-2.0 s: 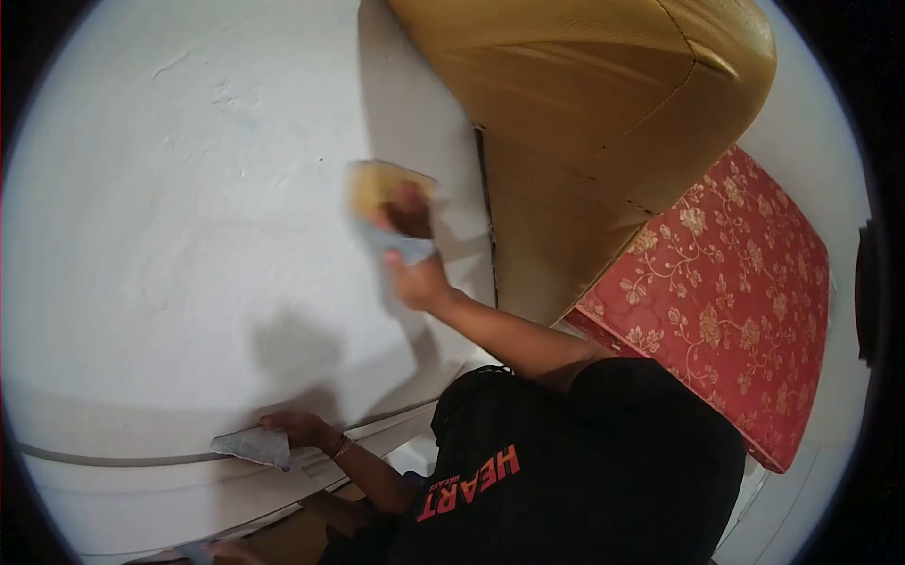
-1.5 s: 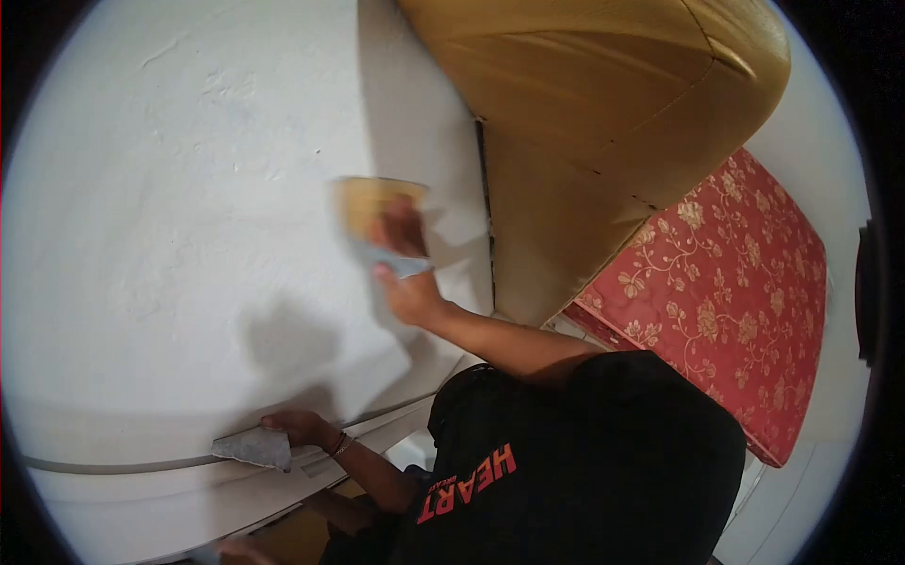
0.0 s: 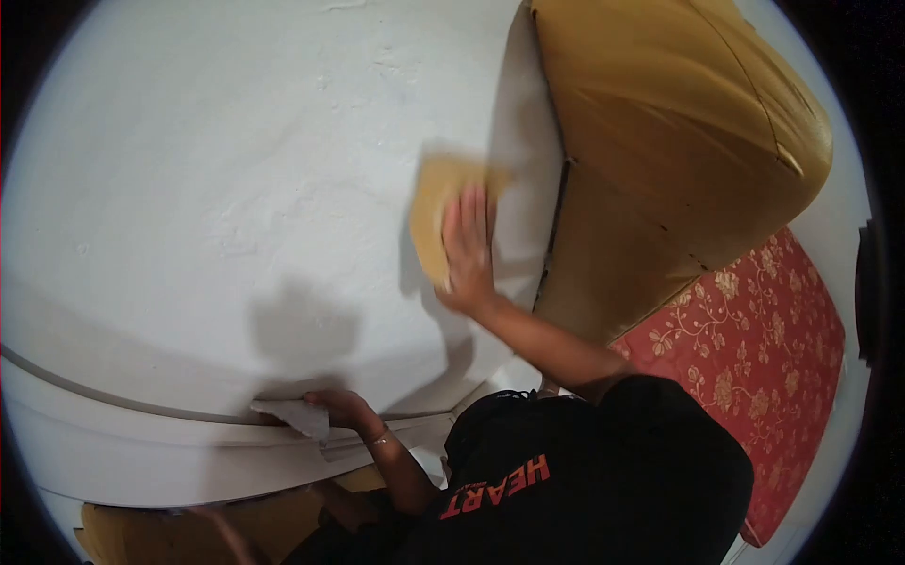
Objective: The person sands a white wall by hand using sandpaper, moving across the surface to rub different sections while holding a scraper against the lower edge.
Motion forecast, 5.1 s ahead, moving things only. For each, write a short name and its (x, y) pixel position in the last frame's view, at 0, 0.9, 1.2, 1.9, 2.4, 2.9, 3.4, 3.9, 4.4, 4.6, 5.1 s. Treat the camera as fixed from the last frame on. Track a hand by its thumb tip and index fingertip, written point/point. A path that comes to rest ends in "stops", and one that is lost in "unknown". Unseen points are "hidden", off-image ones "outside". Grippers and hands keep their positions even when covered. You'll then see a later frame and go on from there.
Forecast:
blue-grey sandpaper sheet with yellow back: (450, 209) (465, 103) (477, 289) (520, 168) (517, 234) (519, 248) (484, 300) (490, 305) (519, 274) (522, 236) (528, 214)
grey folded sandpaper piece: (294, 415) (224, 391) (331, 375) (252, 369) (340, 366) (381, 351) (370, 375) (351, 394) (280, 418) (262, 420) (269, 416)
left hand: (306, 393)/(292, 398) (246, 371)/(215, 382) (350, 361)/(307, 367) (278, 351)/(224, 373) (361, 352)/(318, 361) (399, 339)/(365, 338) (400, 363)/(367, 358) (382, 386)/(346, 390) (311, 392)/(277, 398) (293, 401)/(268, 403) (301, 398)/(271, 410)
right hand: (431, 255)/(452, 200) (432, 177)/(445, 109) (457, 304)/(466, 268) (493, 202)/(504, 147) (496, 257)/(509, 214) (495, 273)/(506, 234) (471, 324)/(463, 293) (477, 326)/(486, 293) (494, 288)/(516, 251) (491, 241)/(514, 190) (499, 224)/(522, 179)

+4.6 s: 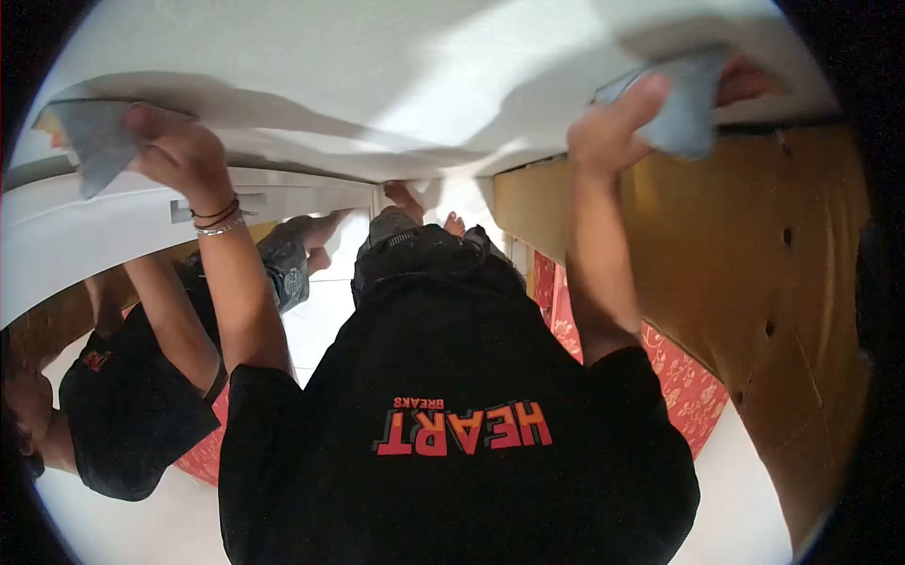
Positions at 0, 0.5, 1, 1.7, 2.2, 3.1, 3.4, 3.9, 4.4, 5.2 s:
blue-grey sandpaper sheet with yellow back: (679, 102) (709, 95) (654, 108) (739, 62) (806, 88) (595, 126) (562, 153) (557, 144) (541, 139) (643, 80)
grey folded sandpaper piece: (96, 140) (118, 128) (150, 123) (83, 123) hidden (162, 142) (167, 135) (160, 144) stops
left hand: (143, 113)/(123, 109) (173, 105)/(126, 119) (221, 110)/(192, 100) (142, 92)/(107, 94) (67, 99)/(82, 86) (205, 120)/(202, 98) (209, 118)/(188, 109) (207, 113)/(185, 104) (207, 111)/(189, 102) (207, 120)/(171, 120)
right hand: (637, 54)/(722, 55) (666, 53)/(741, 62) (595, 89)/(668, 69) unknown

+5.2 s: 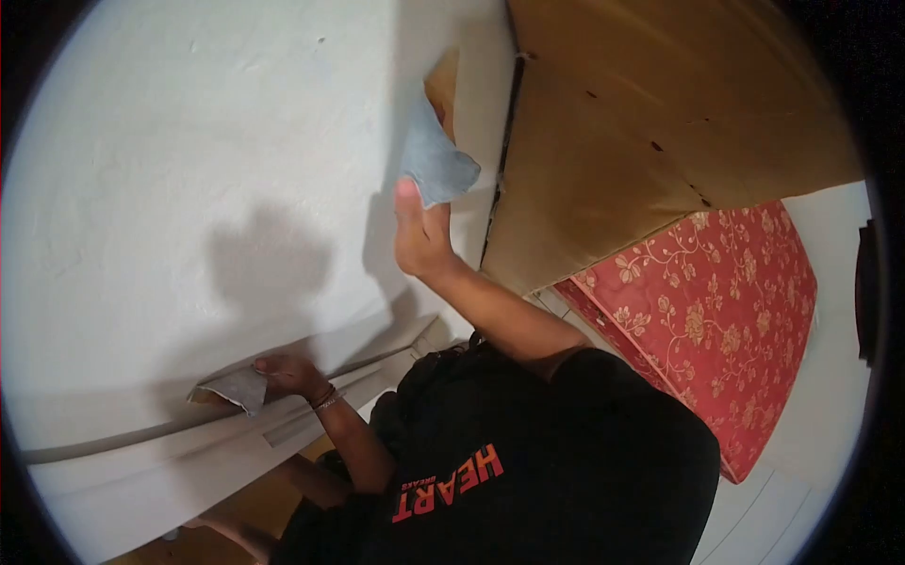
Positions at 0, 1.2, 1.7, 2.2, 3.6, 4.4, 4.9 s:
blue-grey sandpaper sheet with yellow back: (438, 144) (390, 173) hidden hidden (465, 235) (407, 313) (412, 308)
grey folded sandpaper piece: (235, 390) (237, 385) (182, 377) (102, 359) (211, 386) (230, 391) (230, 390)
right hand: (415, 182)/(405, 162) (358, 230)/(356, 182) unknown

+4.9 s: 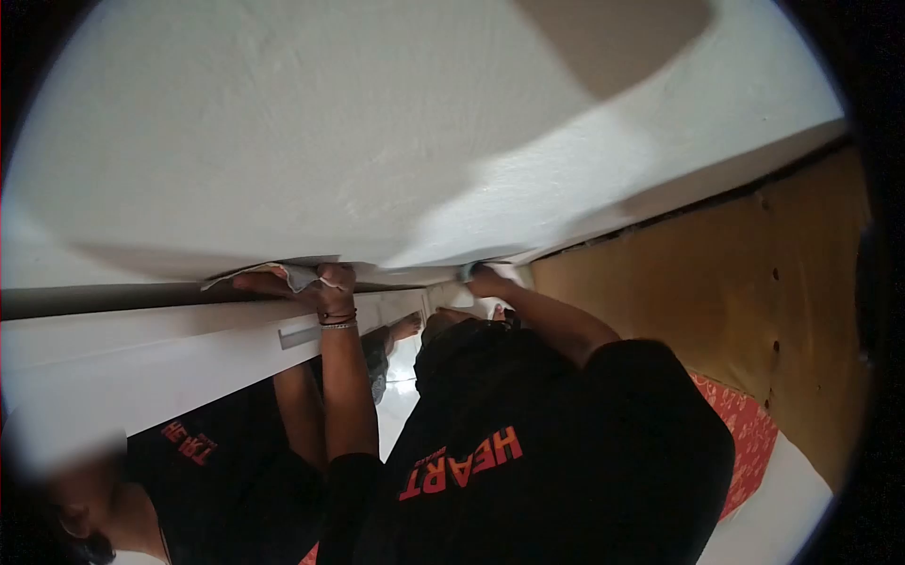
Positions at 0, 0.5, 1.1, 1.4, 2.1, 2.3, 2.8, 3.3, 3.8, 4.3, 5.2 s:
blue-grey sandpaper sheet with yellow back: (470, 271) (496, 264) (435, 270) (452, 267) (538, 245) (607, 217) (652, 188) (594, 208) (481, 226) (361, 276) (726, 186)
grey folded sandpaper piece: (271, 277) (277, 277) (274, 267) (272, 264) (317, 272) (235, 274) (282, 264) (173, 288) (180, 273) (182, 265) (260, 253)
left hand: (323, 267)/(267, 272) (327, 263)/(279, 266) (312, 259)/(284, 264) (317, 260)/(263, 264) (348, 265)/(317, 260) (291, 268)/(229, 259) (341, 254)/(274, 254) (226, 266)/(151, 290) (237, 260)/(175, 267) (238, 257)/(168, 268) (335, 249)/(253, 252)
right hand: (453, 281)/(459, 274) (478, 273)/(474, 264) (413, 277)/(415, 272) (433, 274)/(434, 269) (544, 238)/(535, 223) (640, 219)/(593, 196) (683, 200)/(639, 191) (614, 227)/(568, 224) (488, 236)/(468, 236) (355, 276)/(371, 282) (679, 168)/(697, 177)

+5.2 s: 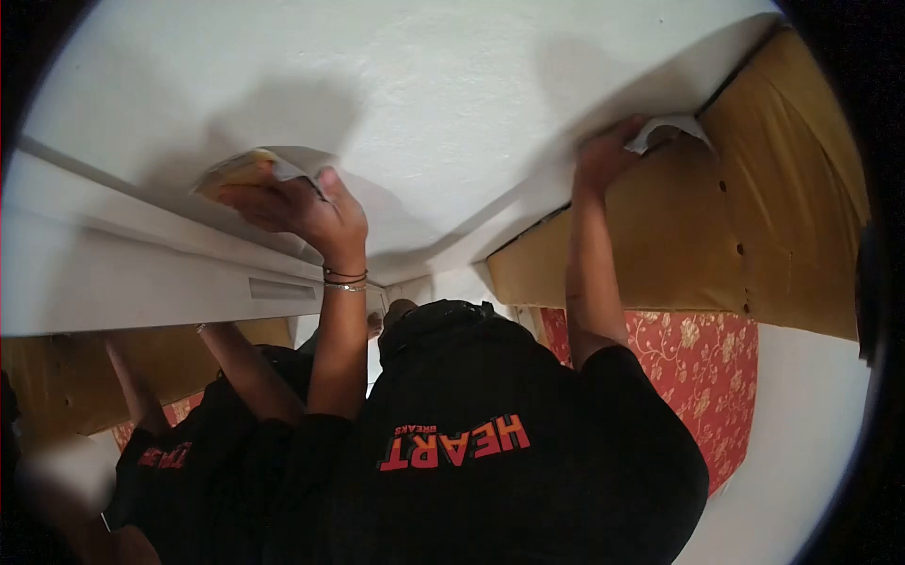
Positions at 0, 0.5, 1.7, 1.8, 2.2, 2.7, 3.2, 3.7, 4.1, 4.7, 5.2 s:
blue-grey sandpaper sheet with yellow back: (665, 131) (657, 131) (569, 156) (645, 139) (554, 150) (493, 169) (450, 152) (455, 173) (379, 178) (536, 158) (559, 175)
grey folded sandpaper piece: (257, 171) (240, 174) (187, 189) (297, 192) (239, 186) (278, 198) (299, 201) (271, 194) (260, 216) (262, 202) (265, 186)
left hand: (329, 173)/(251, 169) (309, 169)/(236, 173) (264, 154)/(220, 173) (328, 180)/(259, 199) (285, 178)/(229, 188) (312, 192)/(268, 191) (335, 195)/(271, 192) (302, 196)/(260, 187) (294, 211)/(290, 207) unknown
right hand: (621, 117)/(639, 131) (618, 119)/(633, 123) (530, 153)/(579, 138) (608, 123)/(610, 119) (507, 149)/(560, 124) (444, 187)/(478, 143) (415, 182)/(436, 121) (421, 200)/(436, 145) (369, 205)/(347, 164) (498, 161)/(532, 130) (504, 178)/(534, 149)

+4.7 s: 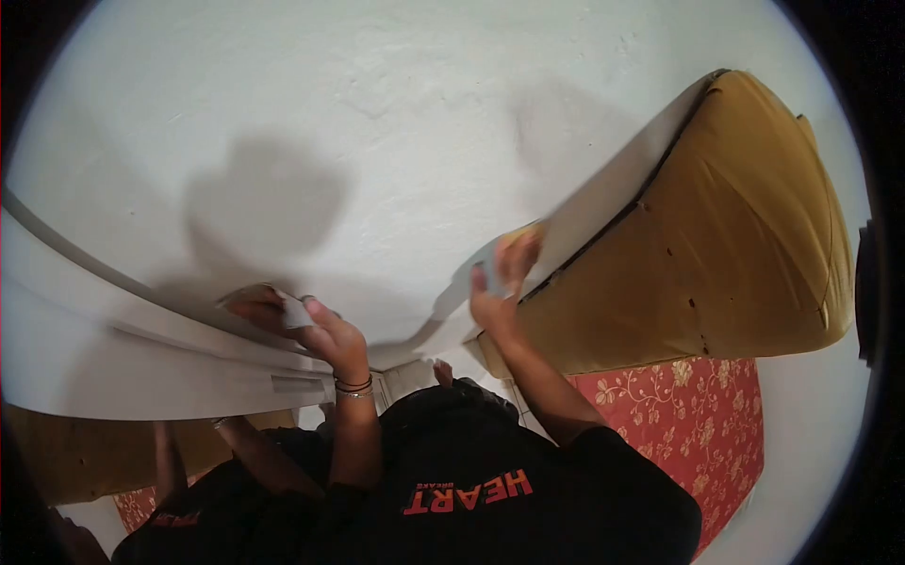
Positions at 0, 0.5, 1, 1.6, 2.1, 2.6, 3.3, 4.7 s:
blue-grey sandpaper sheet with yellow back: (506, 258) (529, 267) (557, 231) (600, 199) (557, 184) (556, 184) (450, 280) (474, 275)
grey folded sandpaper piece: (281, 309) (286, 299) (290, 308) (359, 308) (311, 298) (285, 295) (261, 304) (349, 276)
right hand: (475, 264)/(501, 235) (482, 275)/(505, 247) (518, 237)/(533, 226) (541, 205)/(588, 176) (483, 206)/(522, 154) (492, 209)/(535, 158) (429, 299)/(434, 257) (442, 293)/(457, 258)

